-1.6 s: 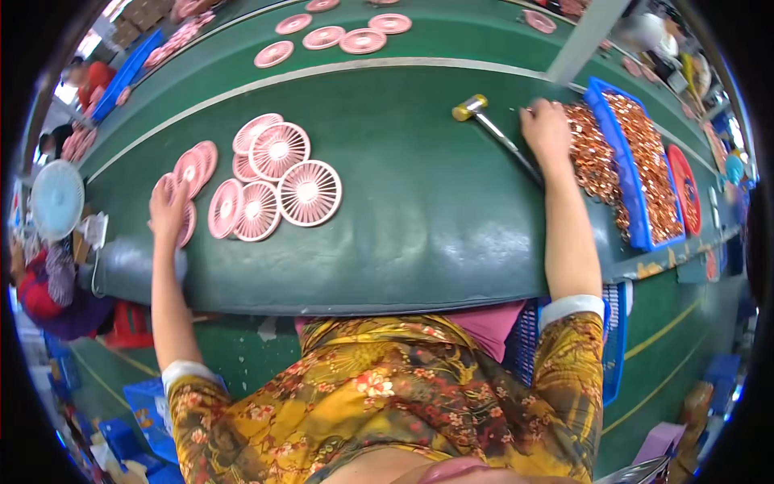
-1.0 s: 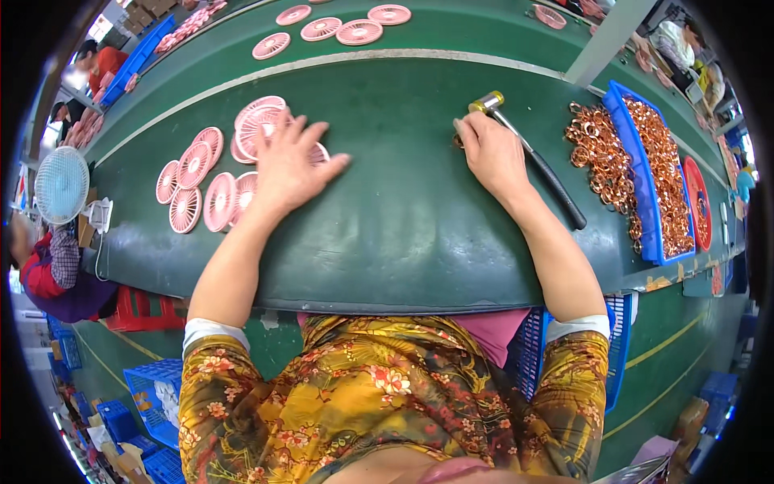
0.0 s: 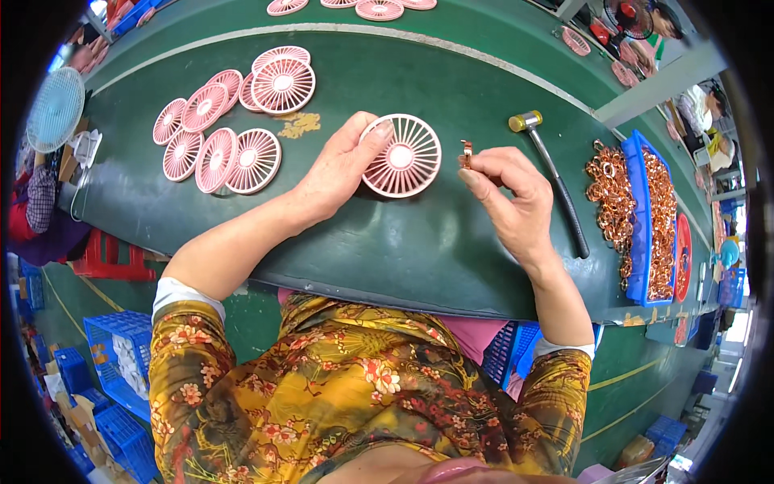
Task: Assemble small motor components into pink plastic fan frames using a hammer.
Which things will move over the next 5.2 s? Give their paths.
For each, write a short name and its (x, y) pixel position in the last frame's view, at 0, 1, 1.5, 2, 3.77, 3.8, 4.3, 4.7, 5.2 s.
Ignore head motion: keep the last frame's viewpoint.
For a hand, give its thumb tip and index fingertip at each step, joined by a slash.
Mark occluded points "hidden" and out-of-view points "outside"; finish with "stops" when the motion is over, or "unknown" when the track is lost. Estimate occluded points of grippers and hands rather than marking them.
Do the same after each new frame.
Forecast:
pink round fan grille: (399, 156) (420, 167) (422, 186) (428, 172) (437, 195) stops
pink round fan grille: (283, 85) (283, 85) (283, 85) (283, 85) (413, 154) (415, 155) (423, 152) (416, 184) (412, 162)
small copper ring: (466, 155) (426, 167) (423, 179) hidden hidden hidden hidden hidden hidden
small copper ring: hidden hidden hidden hidden (435, 164) (433, 166) (430, 162) (424, 165) (417, 169)
left hand: (388, 127)/(391, 140) (417, 183)/(406, 156) (413, 190)/(424, 162) (408, 192)/(434, 174) (389, 126)/(400, 134) (390, 127)/(403, 135) (413, 175)/(406, 150) (417, 183)/(423, 144) (410, 169)/(404, 126)
right hand: (464, 176)/(466, 162) (422, 177)/(431, 178) (423, 198)/(430, 178) (566, 137)/(580, 137) (440, 186)/(448, 177) (435, 188)/(444, 179) (428, 178)/(437, 161) (424, 198)/(421, 171) (473, 160)/(474, 136)

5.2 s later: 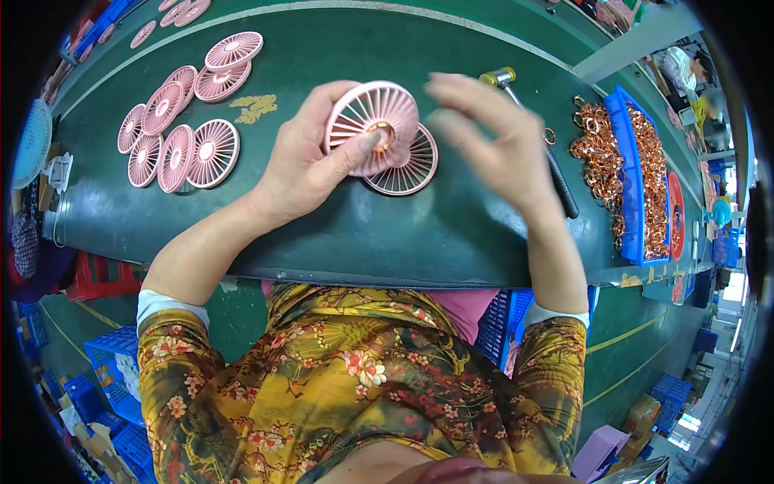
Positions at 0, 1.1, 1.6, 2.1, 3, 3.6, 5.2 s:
pink round fan grille: (373, 129) (352, 118) stops
pink round fan grille: (233, 50) (232, 48) (213, 67) (237, 63) (433, 113) (442, 103) (512, 156)
small copper ring: (549, 137) hidden (480, 85) (458, 97) (444, 119) (451, 116) hidden
left hand: (371, 138)/(362, 93) (264, 53)/(249, 35) (238, 68)/(201, 48) (255, 45)/(232, 55) (421, 116)/(409, 103) (420, 139)/(414, 102) (468, 162)/(496, 143)
right hand: (442, 121)/(440, 96) (538, 107)/(549, 115) (481, 102)/(484, 93) (460, 117)/(467, 107) (434, 141)/(446, 136) (436, 133)/(453, 119) (553, 99)/(564, 104)

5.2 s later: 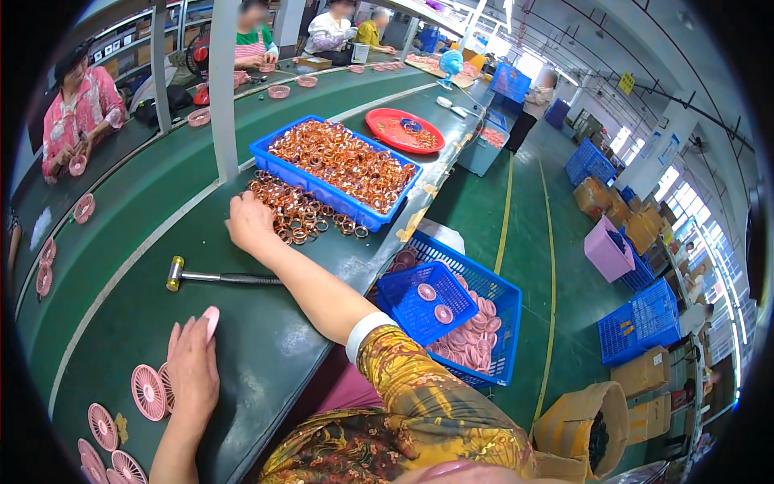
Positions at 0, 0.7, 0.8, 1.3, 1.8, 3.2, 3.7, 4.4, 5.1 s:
pink round fan grille: (208, 324) (213, 340) stops
pink round fan grille: (128, 467) (125, 467) (127, 470) (96, 461) (87, 408) (145, 338) (144, 334) (152, 337) (159, 335)
small copper ring: hidden hidden hidden hidden (162, 277) (157, 325) (157, 321) (162, 331) (165, 329)
left hand: (209, 347)/(203, 322) (138, 463)/(106, 452) (143, 473)/(114, 464) (112, 473)/(94, 460) (88, 426)/(82, 413) (148, 340)/(144, 330) (132, 336)/(135, 322) (155, 341)/(148, 327) (170, 344)/(157, 335)
right hand: (224, 222)/(234, 213) (224, 234)/(226, 230) (221, 229)/(223, 227) (229, 232)/(237, 224) (169, 294)/(169, 285) (167, 341)/(168, 328) (170, 326)/(162, 319) (171, 343)/(169, 336) (169, 337)/(173, 330)

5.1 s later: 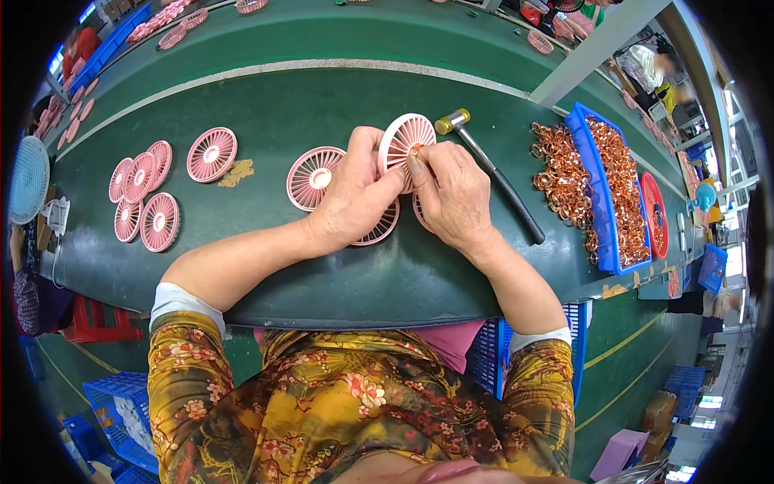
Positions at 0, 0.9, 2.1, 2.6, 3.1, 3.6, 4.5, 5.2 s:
pink round fan grille: (212, 155) (212, 155) (212, 155) (209, 141) (362, 121) (407, 145) (394, 150) (240, 164)
pink round fan grille: (408, 151) (418, 161) (259, 161) stops
small copper ring: hidden hidden hidden hidden (442, 128) (414, 150) (398, 153) hidden
left hand: (400, 167)/(391, 146) (415, 153)/(414, 129) (268, 176)/(274, 155) (229, 144)/(211, 125) (339, 95)/(349, 105) (393, 132)/(396, 124) (396, 146)/(388, 121) (243, 176)/(252, 158)
right hand: (412, 162)/(422, 162) (424, 158)/(426, 125) (511, 133)/(517, 137) (504, 135)/(514, 140) (441, 145)/(449, 138) (415, 166)/(418, 156) (431, 146)/(431, 119) (534, 144)/(533, 130)

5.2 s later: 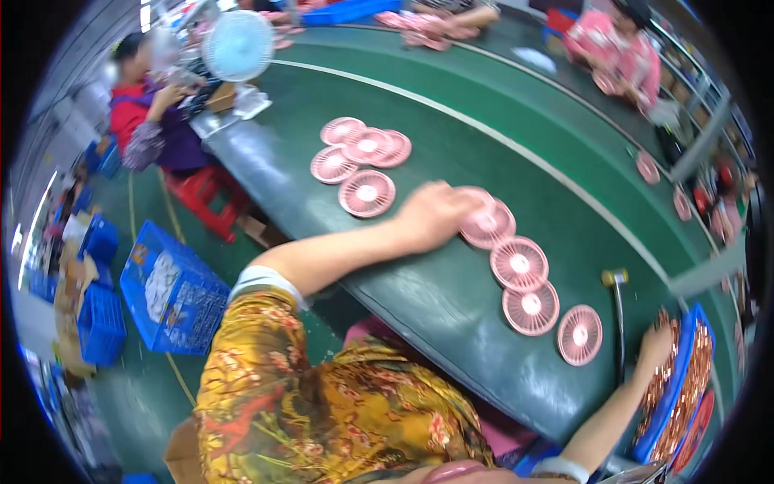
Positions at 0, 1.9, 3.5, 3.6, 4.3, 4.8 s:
pink round fan grille: (393, 148) (385, 111) (586, 281) (578, 290) (544, 193) (438, 176)
small copper ring: hidden (641, 291) (583, 291) (577, 290) (542, 194) hidden
left hand: (462, 213)/(479, 207) (400, 130)/(409, 104) (572, 294)/(579, 262) (567, 298)/(582, 262) (538, 195)/(539, 165) (447, 183)/(446, 168)
right hand: (656, 327)/(662, 313) (640, 297)/(641, 297) (576, 297)/(593, 290) (571, 300)/(588, 288) (650, 328)/(657, 332) (642, 326)/(646, 335)

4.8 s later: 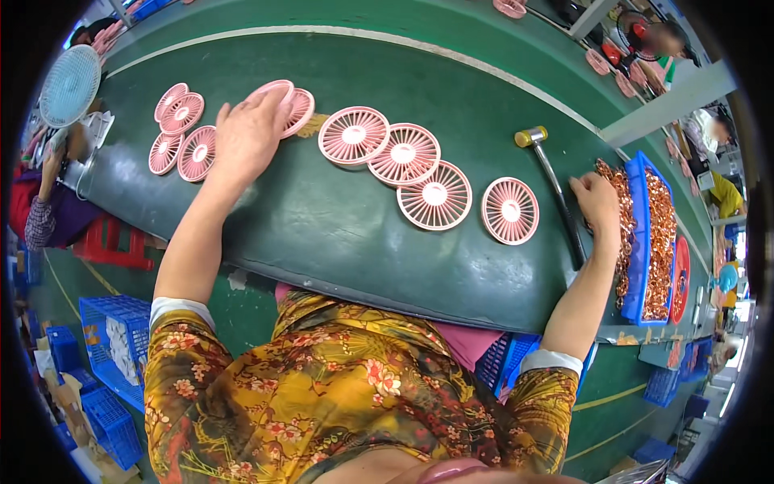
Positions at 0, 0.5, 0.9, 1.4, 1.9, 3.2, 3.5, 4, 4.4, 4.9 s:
pink round fan grille: (434, 195) (434, 195) (434, 195) (434, 195) (452, 202) (513, 147) stops
pink round fan grille: (404, 154) (404, 154) (404, 154) (404, 154) (404, 154) (432, 183) (458, 125) stops
pink round fan grille: (510, 211) (510, 211) (509, 210) (516, 211) (545, 190) stops
pink round fan grille: (353, 134) (353, 134) (353, 134) (353, 134) (353, 134) (353, 134) (353, 134) (390, 161) (408, 137) (408, 137)
pink round fan grille: (271, 104) (262, 107) (262, 107) (262, 107) (262, 107) (262, 107) (262, 107) (262, 107) (264, 106) (348, 167)
yellow-tipped hammer with black handle: (558, 194) (553, 190) (600, 245) (570, 257) (544, 268) (542, 236) (471, 260) (434, 202) (434, 211) (476, 187)
left hand: (285, 106)/(280, 92) (474, 230)/(503, 168) (500, 238)/(532, 161) (505, 235)/(530, 150) (432, 231)/(487, 160) (420, 215)/(462, 123) (343, 159)/(384, 78) (392, 205)/(391, 95) (284, 126)/(275, 66) (374, 205)/(366, 113)
right hand: (573, 180)/(581, 189) (550, 202)/(564, 200) (601, 269)/(589, 269) (570, 291)/(578, 265) (550, 298)/(551, 274) (541, 272)/(541, 240) (489, 287)/(488, 258) (472, 230)/(473, 200) (460, 239)/(460, 219) (484, 233)/(480, 197)

